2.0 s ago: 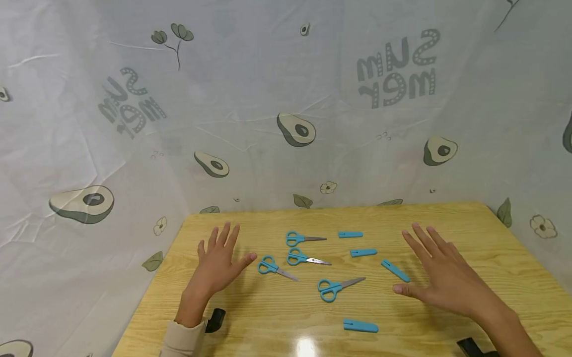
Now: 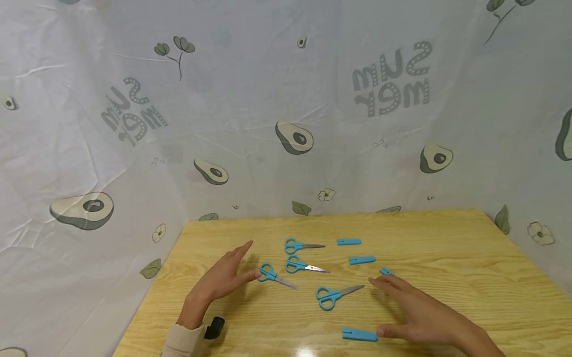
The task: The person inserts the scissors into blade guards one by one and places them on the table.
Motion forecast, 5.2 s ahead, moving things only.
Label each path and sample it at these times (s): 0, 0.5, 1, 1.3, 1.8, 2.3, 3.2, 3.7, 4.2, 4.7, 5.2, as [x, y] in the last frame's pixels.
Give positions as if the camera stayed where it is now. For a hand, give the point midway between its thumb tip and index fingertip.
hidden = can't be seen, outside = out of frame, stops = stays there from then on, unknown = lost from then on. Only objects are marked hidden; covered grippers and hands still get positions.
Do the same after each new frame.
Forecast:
left hand: [262, 255] [264, 257] [269, 261] [271, 265] [274, 267] [277, 271] [278, 276] stops
right hand: [377, 303] [375, 314] [374, 320] [373, 323] [371, 328] [367, 333] stops

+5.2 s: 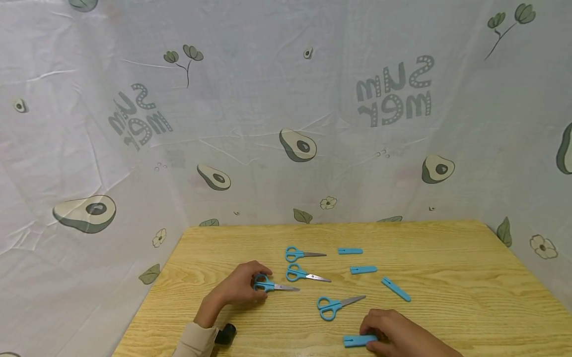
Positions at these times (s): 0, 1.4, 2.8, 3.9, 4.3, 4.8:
blue blade guard: [361, 341] [368, 335] [369, 320] [369, 310] stops
right hand: [367, 345] [372, 339] [373, 321] [373, 309] [375, 307] [371, 305]

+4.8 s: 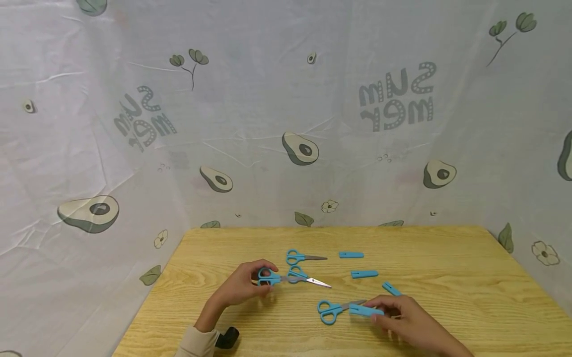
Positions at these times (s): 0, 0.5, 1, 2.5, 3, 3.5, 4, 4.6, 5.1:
blue-handled scissors: [276, 279] [280, 281] [282, 280] [293, 278] [298, 280] [302, 280] [305, 280] stops
blue blade guard: [366, 311] [369, 305] [369, 300] [362, 294] [361, 292] stops
left hand: [281, 280] [284, 281] [286, 281] [298, 280] [303, 281] [306, 282] [310, 281] stops
right hand: [371, 309] [375, 304] [376, 300] [370, 294] [368, 291] stops

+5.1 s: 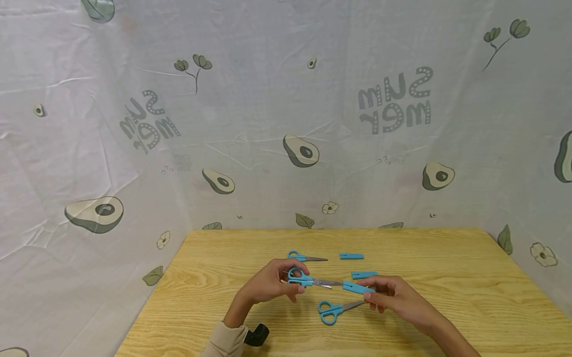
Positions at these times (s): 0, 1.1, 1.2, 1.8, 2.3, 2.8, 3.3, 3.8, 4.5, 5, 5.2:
blue-handled scissors: [307, 281] [310, 284] [310, 284] [313, 288] [316, 289] [317, 290] [318, 291] stops
blue blade guard: [359, 289] [357, 292] [356, 292] [354, 294] [353, 295] [350, 294] [349, 295] stops
left hand: [312, 283] [314, 283] [314, 284] [318, 286] [318, 287] [320, 288] [322, 290] stops
right hand: [366, 288] [365, 290] [365, 291] [362, 293] [360, 293] [358, 293] [357, 294] [356, 295] stops

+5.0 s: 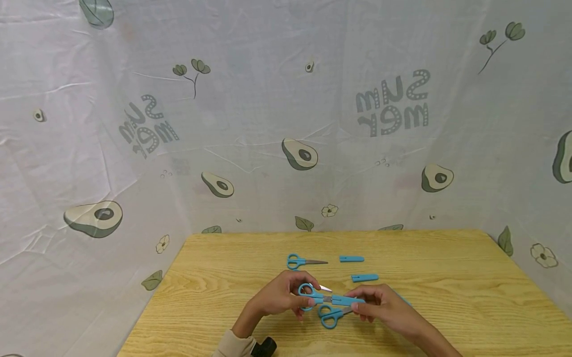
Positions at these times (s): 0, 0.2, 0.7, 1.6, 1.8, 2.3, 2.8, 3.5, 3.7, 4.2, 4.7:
left hand: [323, 297] [323, 297] [324, 300] [326, 302] [326, 301] [327, 301] [328, 301] [330, 301] stops

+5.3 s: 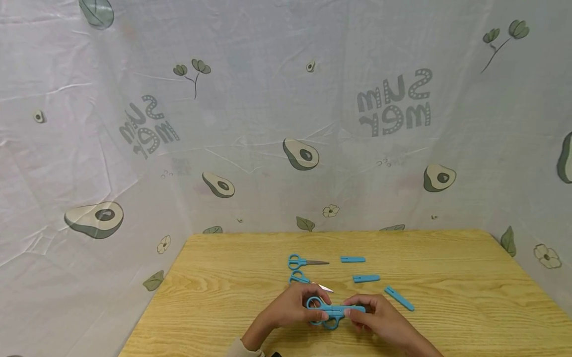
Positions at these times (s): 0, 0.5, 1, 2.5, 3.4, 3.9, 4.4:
blue-handled scissors: [327, 310] [326, 315] [326, 318] [325, 334] stops
blue blade guard: [349, 310] [347, 316] [347, 320] [346, 335] stops
left hand: [334, 310] [334, 316] [330, 321] [324, 333] [322, 330] [322, 326] [322, 317]
right hand: [349, 308] [348, 312] [349, 317] [357, 334] [369, 329] [372, 333] [374, 325]

